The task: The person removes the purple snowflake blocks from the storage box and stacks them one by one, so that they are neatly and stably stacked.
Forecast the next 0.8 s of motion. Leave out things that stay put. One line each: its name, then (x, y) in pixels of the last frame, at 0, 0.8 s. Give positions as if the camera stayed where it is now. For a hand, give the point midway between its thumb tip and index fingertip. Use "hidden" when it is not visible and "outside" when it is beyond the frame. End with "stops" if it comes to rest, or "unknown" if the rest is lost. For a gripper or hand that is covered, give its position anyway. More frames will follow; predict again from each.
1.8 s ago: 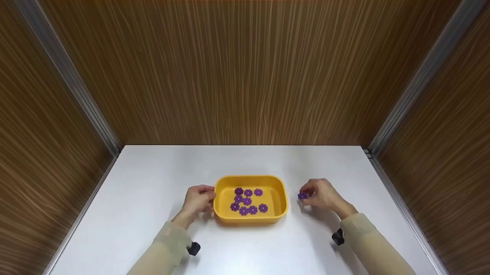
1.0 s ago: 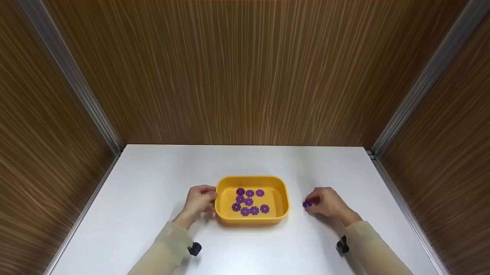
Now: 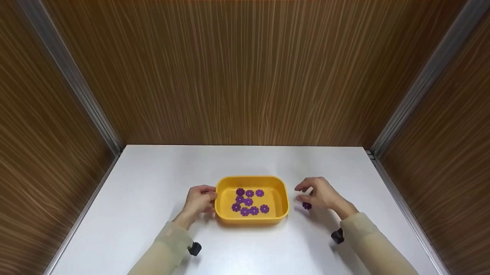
right hand: (300, 192) (277, 198)

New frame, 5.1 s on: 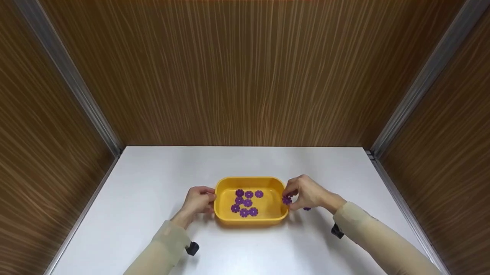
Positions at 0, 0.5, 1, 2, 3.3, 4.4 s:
purple snowflake block: (287, 200) (298, 202) (306, 204) (306, 205) (306, 206) hidden
right hand: (288, 201) (300, 202) (310, 204) (309, 206) (299, 192) (267, 200)

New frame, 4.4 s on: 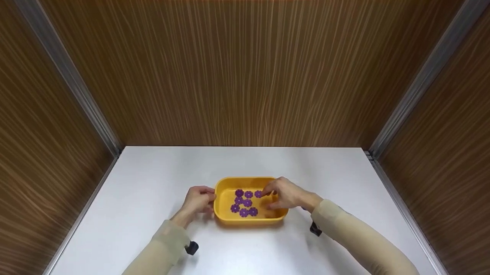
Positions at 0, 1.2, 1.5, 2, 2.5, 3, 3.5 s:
purple snowflake block: (253, 212) (253, 212) (253, 212) (254, 212) (254, 211) (255, 207) (261, 203)
right hand: (267, 200) (255, 211) (254, 211) (255, 211) (258, 211) (256, 207) (264, 202)

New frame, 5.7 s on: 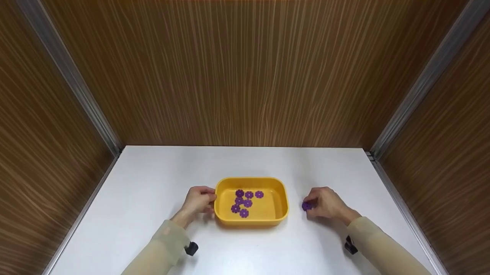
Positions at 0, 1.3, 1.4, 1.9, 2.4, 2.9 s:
right hand: (309, 207) (309, 207) (309, 207) (303, 196) (289, 187) (272, 187)

